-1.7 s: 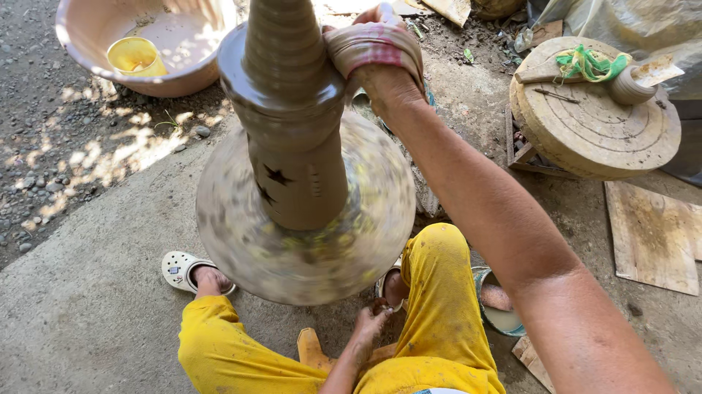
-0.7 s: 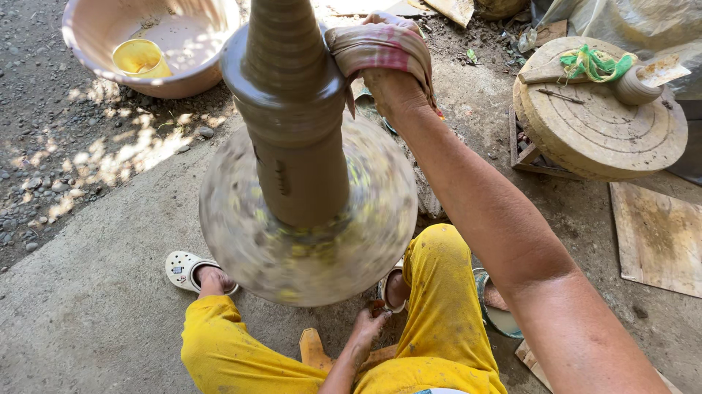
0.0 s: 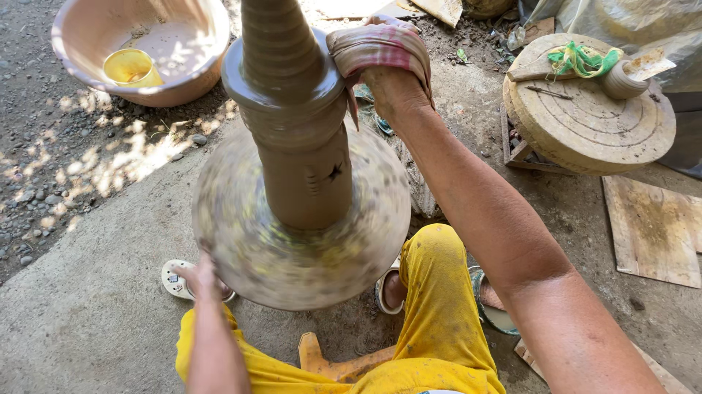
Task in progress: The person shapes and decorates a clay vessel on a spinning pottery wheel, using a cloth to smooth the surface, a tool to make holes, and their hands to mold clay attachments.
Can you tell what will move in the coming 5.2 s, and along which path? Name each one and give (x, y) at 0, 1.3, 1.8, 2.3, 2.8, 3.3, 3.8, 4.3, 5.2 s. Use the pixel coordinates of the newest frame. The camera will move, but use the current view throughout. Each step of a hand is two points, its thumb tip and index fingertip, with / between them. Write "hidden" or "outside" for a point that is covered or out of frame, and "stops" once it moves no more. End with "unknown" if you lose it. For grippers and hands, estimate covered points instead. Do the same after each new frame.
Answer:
pink checked cloth: (378, 48) (370, 33) (366, 40) (367, 34) (363, 37) stops
left hand: (215, 246)/(216, 249) (389, 312)/(387, 306) (388, 311)/(385, 304) (389, 314)/(388, 308) (388, 313)/(386, 307) (282, 274)/(287, 272) (389, 315)/(387, 309) (392, 322)/(388, 315) (389, 320)/(386, 318)
right hand: (367, 53)/(360, 55) (359, 39)/(350, 47) (351, 50)/(344, 60) (349, 45)/(342, 51) (345, 48)/(338, 57) (353, 48)/(344, 56) (343, 50)/(334, 58) (351, 49)/(342, 59) (353, 51)/(345, 56)

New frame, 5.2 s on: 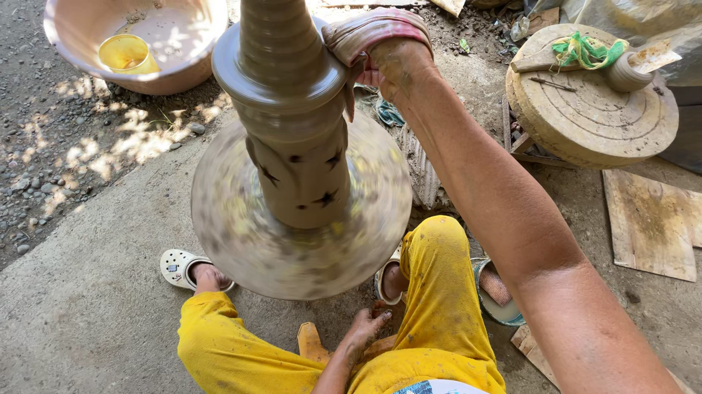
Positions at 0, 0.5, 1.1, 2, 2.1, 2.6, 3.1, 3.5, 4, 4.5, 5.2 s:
pink checked cloth: (373, 28) (374, 23) (378, 29) (405, 55) (410, 54) (390, 98) (380, 98) (384, 95) (381, 92) (379, 102) (392, 96)
right hand: (363, 40)/(355, 45) (365, 28)/(354, 38) (359, 36)/(355, 47) (407, 47)/(393, 51) (410, 45)/(397, 44) (379, 119)/(373, 71) (362, 97)/(357, 70) (363, 92)/(361, 66) (364, 85)/(361, 60) (366, 86)/(357, 60) (375, 84)/(373, 59)

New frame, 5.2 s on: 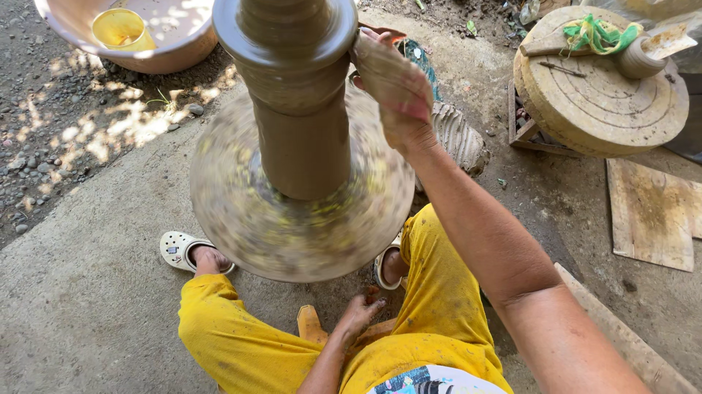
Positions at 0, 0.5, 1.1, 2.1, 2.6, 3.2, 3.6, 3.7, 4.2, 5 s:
pink checked cloth: (393, 77) (666, 114) (538, 212) (494, 246) (527, 260) stops
round pottery wheel: (302, 181) (286, 170) (334, 153) (316, 178) stops
tall clay vessel with star cutouts: (294, 94) (288, 115) (384, 107) (309, 96) stops
left hand: (382, 301)/(376, 289) (358, 302)/(353, 289) (301, 282)/(287, 272) (331, 277)/(304, 277) (379, 264)/(364, 239) (183, 288)/(207, 242) (146, 324)/(54, 320) (255, 307)/(177, 266) (161, 268)/(126, 254) (159, 315)/(112, 298)
right hand: (375, 65)/(373, 38) (520, 146)/(515, 141) (479, 254)/(489, 244) (474, 275)/(482, 273) (501, 212)/(502, 213) (483, 184)/(462, 166) (457, 182)/(452, 179) (401, 214)/(387, 208) (392, 218)/(385, 207) (344, 100)/(340, 70)

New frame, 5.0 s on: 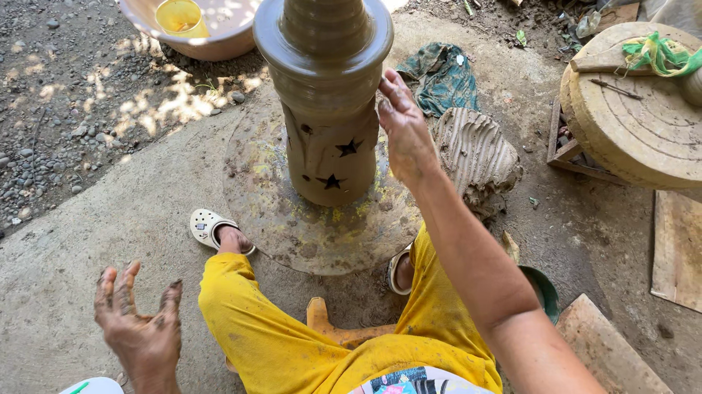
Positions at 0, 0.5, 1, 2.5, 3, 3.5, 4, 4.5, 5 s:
tall clay vessel with star cutouts: (327, 101) (327, 101) (327, 101) (305, 109) (315, 107) stops
left hand: (182, 290)/(144, 269) (185, 235)/(140, 188) (375, 246)/(345, 161) (317, 289)/(281, 252) (312, 269)/(274, 244) (362, 292)/(335, 253) (343, 290)/(316, 247) (334, 289)/(303, 246) (345, 295)/(314, 251)
right hand: (374, 102)/(374, 71) (389, 158)/(394, 153) (372, 262)/(359, 243) (403, 125)/(406, 110) (387, 99)/(390, 61) (369, 93)/(372, 58) (372, 99)/(375, 66) (369, 91)/(368, 69) (376, 83)/(374, 57)

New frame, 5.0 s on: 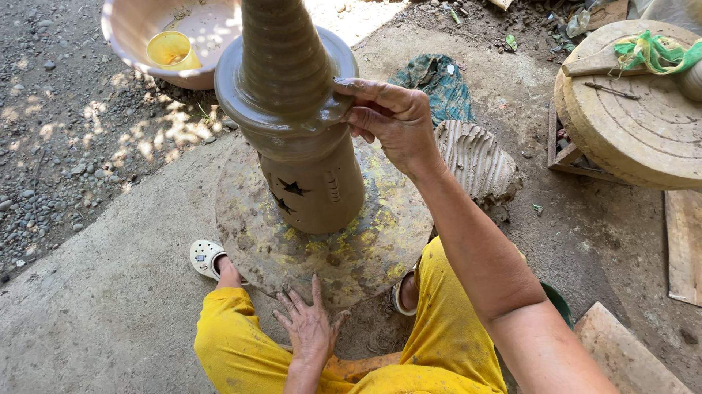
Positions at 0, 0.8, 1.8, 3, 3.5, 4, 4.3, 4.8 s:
left hand: (345, 318)/(311, 275) (347, 320)/(313, 277) (360, 325)/(326, 284) (357, 324)/(322, 284) (354, 320)/(318, 282) (339, 309)/(305, 275) (352, 318)/(318, 280) (362, 326)/(329, 285)
right hand: (351, 114)/(346, 89) (343, 114)/(338, 92) (346, 109)/(341, 83) (348, 103)/(342, 78) (352, 102)/(348, 73) (352, 105)/(347, 79) (355, 99)/(351, 77) (356, 99)/(351, 72)

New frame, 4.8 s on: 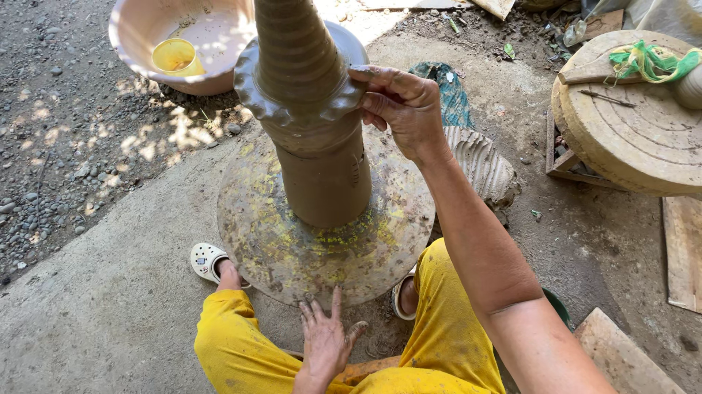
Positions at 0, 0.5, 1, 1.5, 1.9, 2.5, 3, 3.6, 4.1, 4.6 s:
left hand: (363, 326)/(330, 284) (357, 320)/(322, 281) (349, 317)/(314, 281) (345, 312)/(311, 278) (361, 323)/(325, 284) (355, 320)/(319, 282) (367, 328)/(332, 290) (332, 316)/(298, 278) (278, 280)/(235, 262) (264, 265)/(255, 276)
right hand: (362, 100)/(358, 74) (362, 103)/(359, 76) (364, 107)/(361, 76) (363, 105)/(358, 84) (365, 103)/(362, 83) (365, 102)/(362, 84) (362, 105)/(359, 81) (363, 106)/(360, 82) (384, 98)/(381, 82) (358, 110)/(354, 78)

